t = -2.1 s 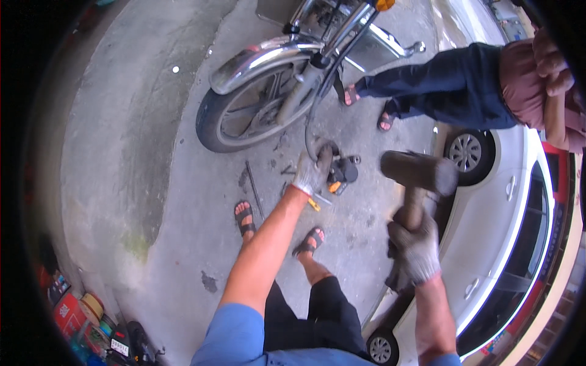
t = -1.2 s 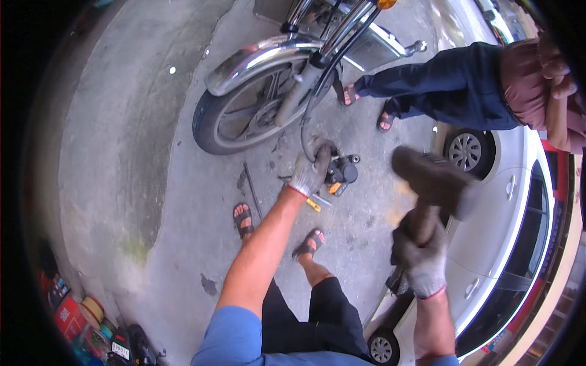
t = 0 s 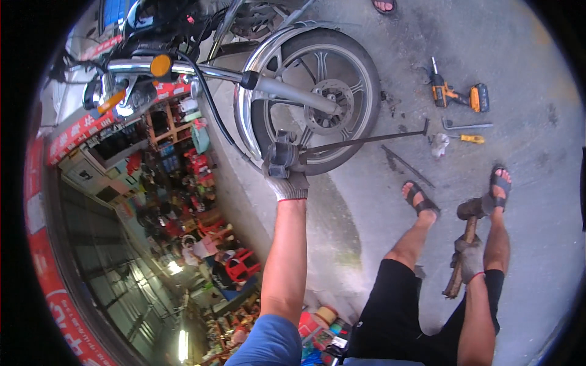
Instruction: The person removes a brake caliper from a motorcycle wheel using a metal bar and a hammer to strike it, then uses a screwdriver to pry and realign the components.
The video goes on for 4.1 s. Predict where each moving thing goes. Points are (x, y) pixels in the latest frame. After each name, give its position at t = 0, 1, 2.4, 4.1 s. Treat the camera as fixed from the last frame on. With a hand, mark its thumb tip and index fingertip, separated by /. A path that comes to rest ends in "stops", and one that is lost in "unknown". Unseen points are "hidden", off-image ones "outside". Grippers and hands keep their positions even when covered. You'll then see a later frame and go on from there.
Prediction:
short sledgehammer with wooden handle: (470, 231) (475, 226) (349, 205) (344, 223)
dark brake caliper with hose: (283, 156) (285, 163) (353, 185) (352, 152)
left hand: (268, 153)/(279, 142) (270, 155)/(289, 146) (320, 148)/(345, 148) (311, 128)/(343, 134)
right hand: (459, 243)/(462, 239) (464, 236)/(467, 235) (352, 237)/(359, 219) (349, 251)/(352, 245)

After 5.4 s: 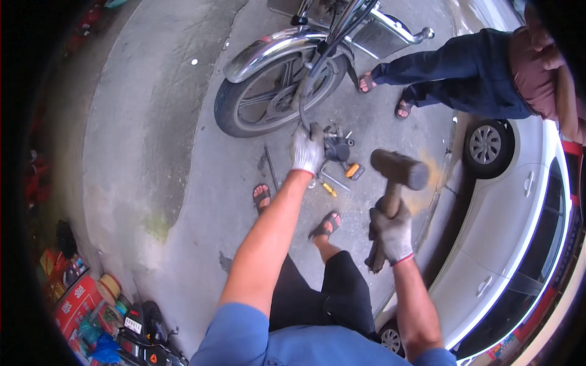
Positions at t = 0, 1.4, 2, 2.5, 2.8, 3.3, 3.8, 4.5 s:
short sledgehammer with wooden handle: (393, 192) (394, 199) (391, 206) (353, 202) (341, 192) (343, 184) (363, 189) (397, 203)
dark brake caliper with hose: (335, 147) (361, 161) (352, 168) (354, 172) (342, 163) (347, 155) (360, 165) (354, 157)
left hand: (313, 118)/(314, 133) (350, 134)/(357, 146) (341, 138)/(340, 153) (345, 139)/(338, 155) (324, 131)/(323, 146) (328, 127)/(326, 138) (345, 130)/(339, 149) (337, 126)/(336, 146)
right hand: (369, 206)/(377, 199) (376, 214)/(381, 211) (374, 221)/(379, 219) (343, 204)/(343, 206) (330, 199)/(331, 200) (333, 192)/(334, 193) (350, 196)/(352, 198) (381, 214)/(385, 211)

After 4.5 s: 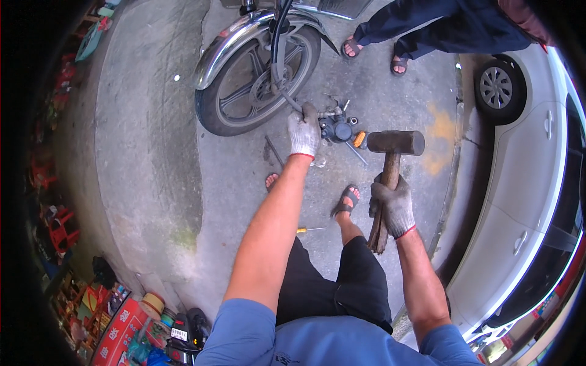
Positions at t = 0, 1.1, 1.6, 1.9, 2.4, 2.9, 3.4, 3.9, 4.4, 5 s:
short sledgehammer with wooden handle: (391, 169) (385, 156) (365, 158) (370, 156) (385, 154) (378, 154) (395, 159) (409, 150) (405, 185) (368, 181)
dark brake caliper with hose: (336, 128) (334, 127) (340, 129) (341, 127) (344, 129) (342, 131) (340, 130) (343, 133) (332, 133) (289, 133)
left hand: (308, 101)/(315, 122) (305, 100)/(313, 109) (318, 106)/(325, 119) (316, 106)/(321, 115) (311, 99)/(319, 113) (317, 107)/(325, 115) (313, 115)/(316, 128) (315, 108)/(321, 113) (302, 110)/(307, 118) (272, 110)/(281, 118)
right hand: (374, 185)/(380, 180) (367, 172)/(373, 167) (355, 181)/(363, 176) (360, 178)/(368, 173) (370, 178)/(377, 169) (368, 180)/(376, 174) (376, 184)/(384, 179) (387, 180)/(396, 172) (387, 205)/(393, 201) (360, 191)/(365, 176)

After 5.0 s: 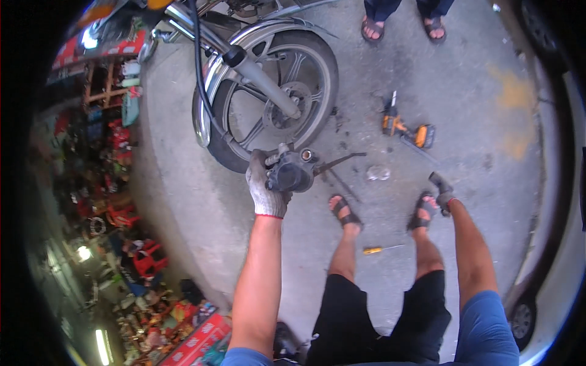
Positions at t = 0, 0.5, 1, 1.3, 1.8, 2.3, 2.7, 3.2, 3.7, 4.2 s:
dark brake caliper with hose: (291, 171) (277, 172) (261, 169) (213, 190) (196, 149) (153, 147) (188, 150) (178, 193) (148, 182) (210, 140)
long metal bar with bent end: (340, 161) (336, 159) (369, 188) (427, 204) (502, 266) (501, 271) (501, 269) (495, 277) (495, 280) (501, 292)
left hand: (260, 152)/(276, 157) (245, 156)/(267, 151) (255, 149)/(259, 153) (201, 163)/(214, 175) (180, 129)/(189, 134) (156, 138)/(157, 136) (191, 139)/(201, 130) (151, 152)/(160, 168) (134, 148)/(132, 166) (203, 106)/(227, 126)
right hand: (434, 200)/(438, 179) (355, 192)/(361, 169) (346, 202)/(350, 187) (439, 266)/(452, 255) (483, 312)/(489, 311) (480, 312)/(483, 314) (479, 307)/(483, 307) (477, 308)/(480, 309) (476, 303)/(477, 305) (486, 310)/(487, 309)

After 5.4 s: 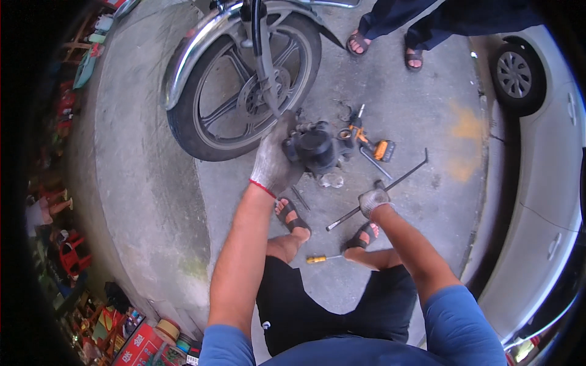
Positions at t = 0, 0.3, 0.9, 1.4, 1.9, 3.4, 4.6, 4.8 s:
dark brake caliper with hose: (317, 148) (316, 142) (325, 121) (308, 107) (290, 116) (301, 115) hidden hidden
long metal bar with bent end: (382, 192) (362, 181) (357, 180) stops
left hand: (284, 114)/(307, 115) (286, 106)/(301, 115) (316, 99)/(339, 99) (304, 117)/(286, 88) (280, 131)/(289, 113) (277, 117)/(288, 99) unknown
right hand: (366, 206)/(365, 204) (349, 189)/(346, 185) (344, 125)/(334, 98) (321, 98)/(320, 82) (303, 123)/(295, 84) (329, 120)/(326, 87) (342, 219)/(343, 216) (331, 251)/(329, 250)

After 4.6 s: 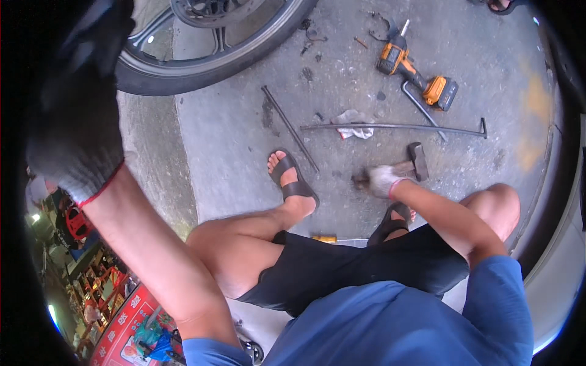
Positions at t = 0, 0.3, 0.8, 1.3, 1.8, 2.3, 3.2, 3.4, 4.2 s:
yellow-handled screwdriver: (335, 239) (335, 239) (332, 240) (347, 185) (447, 128) hidden hidden hidden hidden
right hand: (367, 187)/(369, 183) (345, 230)/(343, 227) (324, 238)/(327, 238) (355, 192)/(349, 187) (451, 118)/(440, 101) unknown

